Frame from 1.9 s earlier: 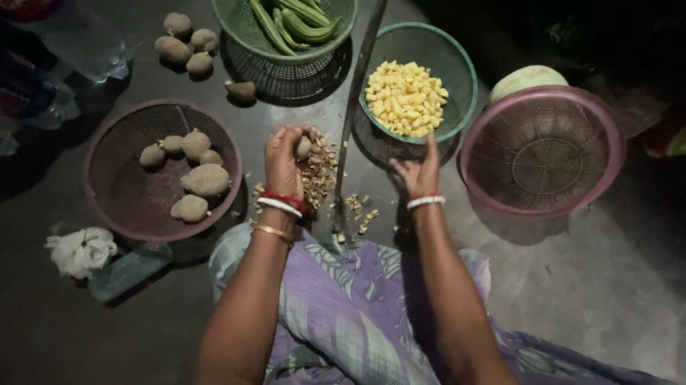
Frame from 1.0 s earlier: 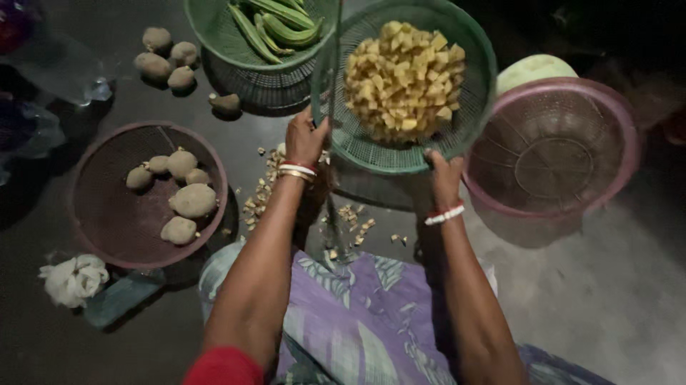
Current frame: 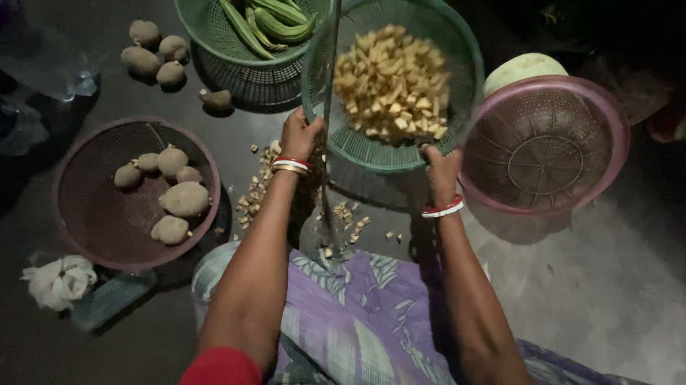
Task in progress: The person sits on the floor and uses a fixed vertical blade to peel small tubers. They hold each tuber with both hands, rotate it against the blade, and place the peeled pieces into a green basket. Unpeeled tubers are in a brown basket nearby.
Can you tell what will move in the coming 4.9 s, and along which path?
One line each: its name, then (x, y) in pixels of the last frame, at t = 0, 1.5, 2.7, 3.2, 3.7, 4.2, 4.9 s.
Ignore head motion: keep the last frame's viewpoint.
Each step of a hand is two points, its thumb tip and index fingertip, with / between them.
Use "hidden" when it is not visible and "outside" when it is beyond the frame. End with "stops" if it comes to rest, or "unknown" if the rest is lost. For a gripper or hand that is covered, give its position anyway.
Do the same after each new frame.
green basket of diced potato: (392, 81) (395, 100) (387, 73) (396, 79) stops
small round potato: hidden hidden (288, 134) (335, 174) (337, 178) (343, 167) (344, 156)
left hand: (322, 118)/(322, 114) (333, 118)/(328, 122) (282, 141)/(277, 128) (340, 180)/(331, 159) (331, 155)/(343, 170) (327, 147)/(334, 169) (331, 165)/(330, 148)
right hand: (426, 148)/(425, 151) (417, 155)/(414, 148) (383, 142)/(386, 131) (345, 202)/(358, 161) (336, 194)/(342, 167) (352, 178)/(351, 155) (344, 172)/(348, 140)

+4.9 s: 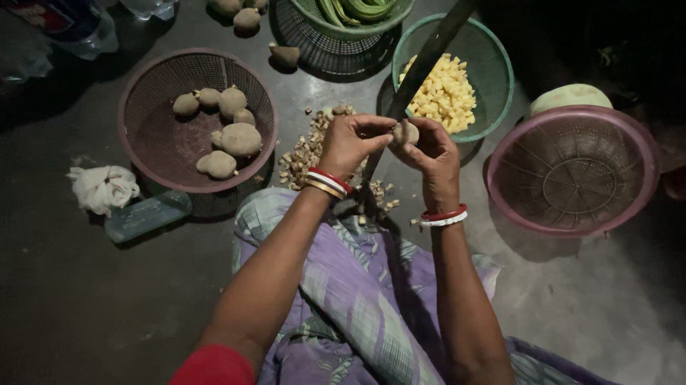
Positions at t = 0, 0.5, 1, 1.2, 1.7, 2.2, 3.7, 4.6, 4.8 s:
right hand: (404, 147)/(413, 119) (406, 144)/(412, 118) (406, 141)/(413, 118) (404, 146)/(412, 120) (405, 142)/(412, 116) (402, 135)/(413, 115) (399, 141)/(408, 127) (398, 133)/(408, 123) (411, 149)/(404, 125)

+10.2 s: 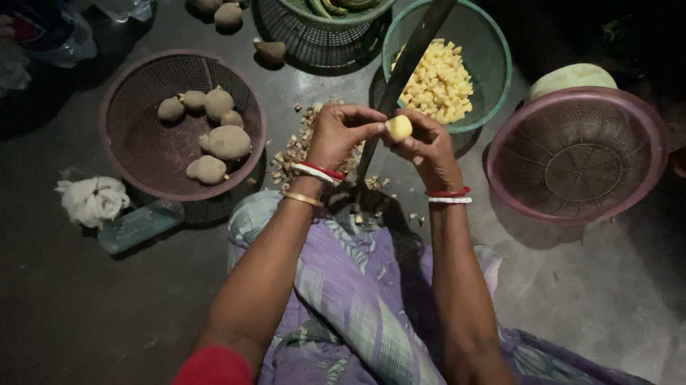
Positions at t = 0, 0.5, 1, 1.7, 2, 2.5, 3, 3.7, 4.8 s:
right hand: (407, 141)/(400, 116) (398, 133)/(405, 115) (398, 124)/(410, 112) (390, 121)/(410, 119) (410, 139)/(400, 113) (404, 133)/(400, 116) (397, 131)/(405, 119) (399, 145)/(401, 112) (397, 133)/(403, 113)

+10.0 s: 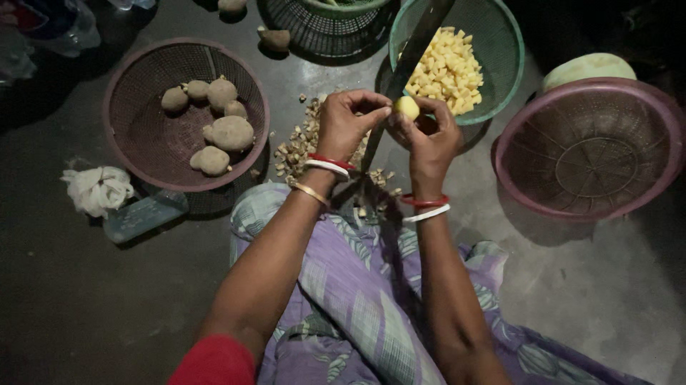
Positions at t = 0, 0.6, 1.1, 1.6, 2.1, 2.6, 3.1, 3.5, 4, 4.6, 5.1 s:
right hand: (400, 117)/(414, 105) (412, 136)/(409, 107) (403, 128)/(405, 104) (401, 121)/(408, 103) (416, 132)/(407, 106) (407, 132)/(408, 105) (396, 128)/(405, 111) (395, 118)/(409, 108) (406, 140)/(408, 102) (405, 133)/(406, 103) (413, 128)/(411, 100)

